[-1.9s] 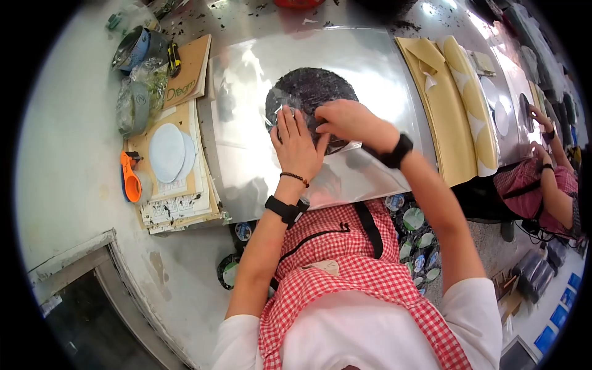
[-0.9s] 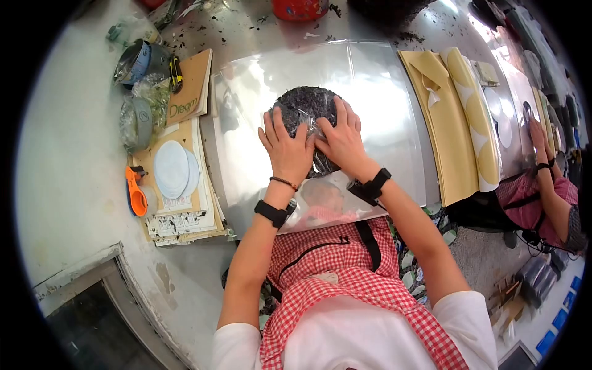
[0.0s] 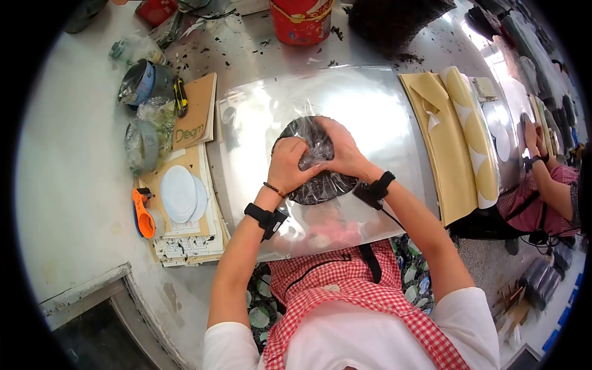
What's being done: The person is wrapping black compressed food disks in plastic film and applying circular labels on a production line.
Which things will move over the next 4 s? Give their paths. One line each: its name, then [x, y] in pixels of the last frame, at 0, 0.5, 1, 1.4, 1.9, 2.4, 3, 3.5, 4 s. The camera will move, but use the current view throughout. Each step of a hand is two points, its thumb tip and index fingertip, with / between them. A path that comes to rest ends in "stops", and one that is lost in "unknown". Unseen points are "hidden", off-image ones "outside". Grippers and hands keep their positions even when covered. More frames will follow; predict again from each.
black seaweed disk: [315, 160] [316, 160] [316, 162] [318, 164] [322, 163] [321, 164] [317, 166] [313, 172] [313, 172]
clear plastic film sheet: [315, 154] [316, 160] [316, 162] [318, 164] [322, 163] [321, 164] [317, 166] [313, 172] [313, 172]
round green sticker label: hidden hidden hidden hidden hidden [498, 188] [508, 170] [400, 122] [312, 177]
yellow sticker backing sheet: [470, 135] [470, 135] [470, 135] [470, 135] [471, 132] [490, 152] [467, 121] [470, 140] [470, 140]
left hand: [323, 164]/[307, 147] [321, 167]/[306, 145] [331, 163]/[315, 137] [323, 156]/[324, 140] [323, 158]/[327, 144] [324, 156]/[327, 142] [325, 165]/[329, 148] [325, 164]/[314, 139] [321, 169]/[313, 148]
right hand: [314, 158]/[316, 129] [317, 162]/[312, 133] [317, 162]/[314, 135] [327, 204]/[334, 164] [480, 173]/[496, 163] [458, 206]/[460, 195] [515, 194]/[514, 194] [405, 174]/[399, 157] [319, 181]/[312, 156]

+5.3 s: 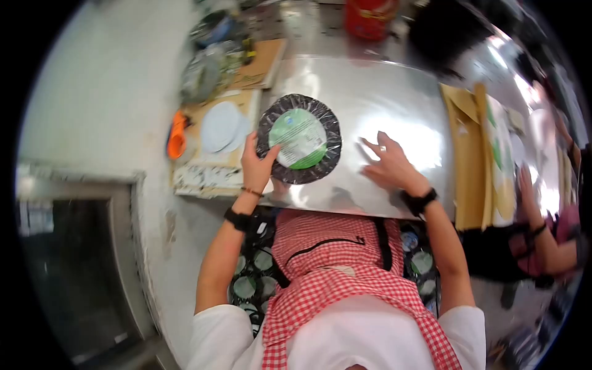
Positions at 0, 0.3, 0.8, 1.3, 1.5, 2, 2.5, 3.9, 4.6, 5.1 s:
black seaweed disk: [299, 139] [212, 312] hidden hidden hidden hidden hidden hidden hidden hidden
clear plastic film sheet: [299, 139] [212, 312] hidden hidden hidden hidden hidden hidden hidden hidden
round green sticker label: [298, 139] [210, 309] hidden hidden hidden hidden hidden hidden hidden hidden
black seaweed disk: hidden hidden hidden [466, 3] [467, 2] [503, 91] [364, 123] [360, 126] stops
clear plastic film sheet: hidden [357, 144] [357, 144] [357, 144] [357, 144] [357, 144] [357, 144] [357, 132] [354, 131] [352, 133]
round white-backed blue label: [220, 127] [220, 127] [221, 122] [217, 128] [215, 126] [325, 91] hidden hidden hidden hidden
left hand: [277, 148]/[261, 133] [209, 308]/[210, 298] [230, 129]/[222, 124] [193, 125]/[196, 126] [209, 117]/[211, 119] [321, 114]/[331, 98] [320, 196]/[324, 172] [360, 144]/[345, 122] [365, 130]/[356, 122] [361, 125]/[353, 110]
right hand: [368, 167]/[365, 138] [391, 176]/[384, 150] [420, 154]/[422, 129] [470, 9]/[475, 11] [481, 8]/[483, 12] [521, 105]/[521, 98] [373, 146]/[366, 127] [375, 147]/[391, 133] [365, 133]/[370, 120] [364, 129]/[369, 109]

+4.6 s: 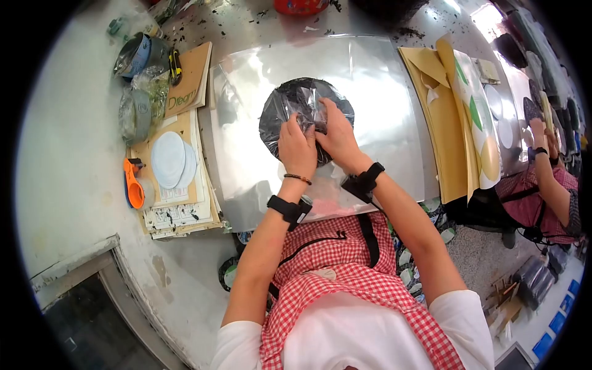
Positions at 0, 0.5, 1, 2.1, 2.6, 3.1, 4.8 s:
clear plastic film sheet: [308, 116] [306, 119] [309, 122] [299, 127] [288, 128] [279, 130] [297, 128]
round green sticker label: hidden hidden hidden [477, 113] [477, 113] [477, 114] [431, 72]
left hand: [313, 124]/[302, 116] [307, 121]/[293, 107] [317, 126]/[302, 105] [321, 118]/[326, 103] [315, 116]/[316, 97] [311, 116]/[309, 113] [311, 116]/[299, 93]
right hand: [314, 127]/[317, 112] [313, 123]/[312, 101] [311, 130]/[306, 109] [314, 168]/[323, 122] [454, 138]/[457, 133] [469, 121]/[476, 119] [432, 132]/[432, 111]

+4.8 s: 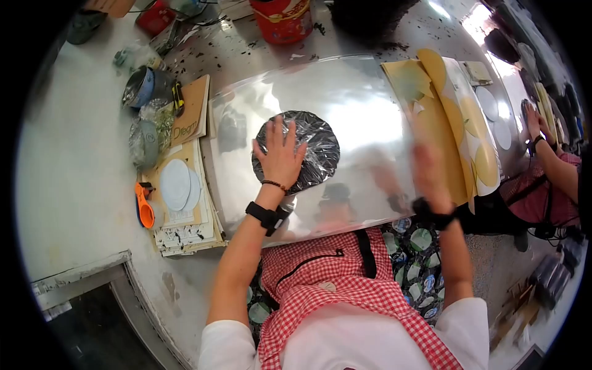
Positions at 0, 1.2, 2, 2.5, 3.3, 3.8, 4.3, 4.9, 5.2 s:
black seaweed disk: [296, 152] [297, 161] [297, 163] [239, 333] hidden hidden hidden hidden hidden
clear plastic film sheet: [296, 152] [297, 161] [297, 163] [239, 333] hidden hidden hidden hidden hidden
round green sticker label: [415, 85] [290, 157] [298, 153] [238, 331] hidden hidden hidden hidden hidden
black seaweed disk: hidden hidden hidden hidden outside outside [454, 45] [356, 99] [301, 150]
round white-backed blue label: [175, 184] [175, 184] [175, 184] [175, 184] [178, 182] [177, 183] [150, 200] [295, 157] hidden
left hand: [301, 142]/[289, 122] [294, 175]/[284, 152] [273, 163]/[253, 156] [225, 337]/[225, 331] [186, 183]/[183, 183] [186, 185]/[182, 185] [144, 189]/[149, 186] [296, 203]/[290, 173] [283, 229]/[283, 207]
right hand: [417, 148]/[415, 127] [281, 159]/[274, 137] [332, 204]/[319, 181] [341, 202]/[325, 178] outside outside [491, 60]/[484, 56] [369, 145]/[365, 122] [319, 190]/[302, 170]

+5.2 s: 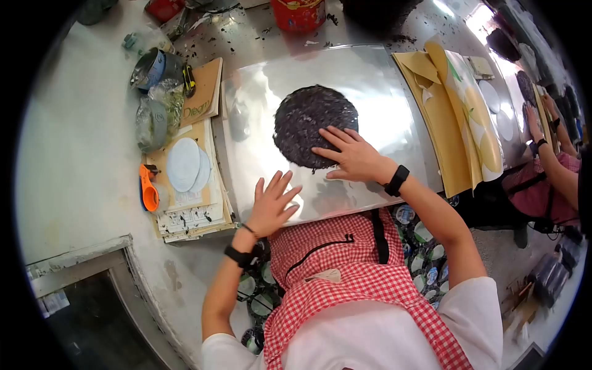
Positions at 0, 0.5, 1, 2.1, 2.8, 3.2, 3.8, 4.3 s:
clear plastic film sheet: [322, 134] [321, 135] [320, 131] [313, 128] [313, 131] [313, 132] [313, 137] [314, 145]
left hand: [294, 207]/[295, 185] [281, 200]/[278, 197] [326, 152]/[300, 133] [319, 136]/[306, 131] [314, 133]/[297, 120] [310, 122]/[296, 104] [309, 130]/[300, 117] [307, 117]/[297, 117]
right hand: [332, 167]/[315, 147] [332, 171]/[320, 149] [328, 149]/[328, 138] [324, 139]/[321, 126] [319, 143]/[316, 114] [317, 140]/[308, 115] [308, 126]/[309, 102] [310, 129]/[307, 98]

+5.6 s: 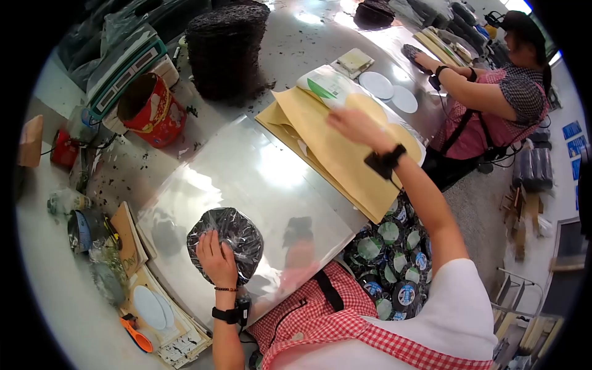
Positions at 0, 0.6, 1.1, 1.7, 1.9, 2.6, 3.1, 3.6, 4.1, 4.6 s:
black seaweed disk: [226, 246] [226, 248] [222, 251] [225, 254] [223, 258] [223, 256] [208, 278] hidden hidden hidden
clear plastic film sheet: [226, 246] [226, 248] [222, 251] [225, 254] [223, 258] [223, 256] [208, 278] hidden hidden hidden
round green sticker label: [326, 88] [321, 78] [279, 136] [205, 267] [214, 259] [216, 255] [203, 283] hidden hidden hidden
left hand: [223, 242]/[215, 229] [223, 245]/[215, 231] [220, 245]/[203, 234] [231, 248]/[213, 235] [222, 258]/[208, 240] [225, 260]/[203, 243] [198, 296]/[184, 290] outside [157, 301]/[149, 301] [155, 302]/[154, 305]
right hand: [326, 114]/[333, 113] [326, 83]/[335, 80] [281, 179]/[265, 163] [211, 262]/[198, 241] [210, 253]/[201, 231] [218, 267]/[199, 251] [252, 261]/[232, 244] [259, 261]/[236, 245] [252, 197]/[238, 183] [214, 23]/[221, 22]

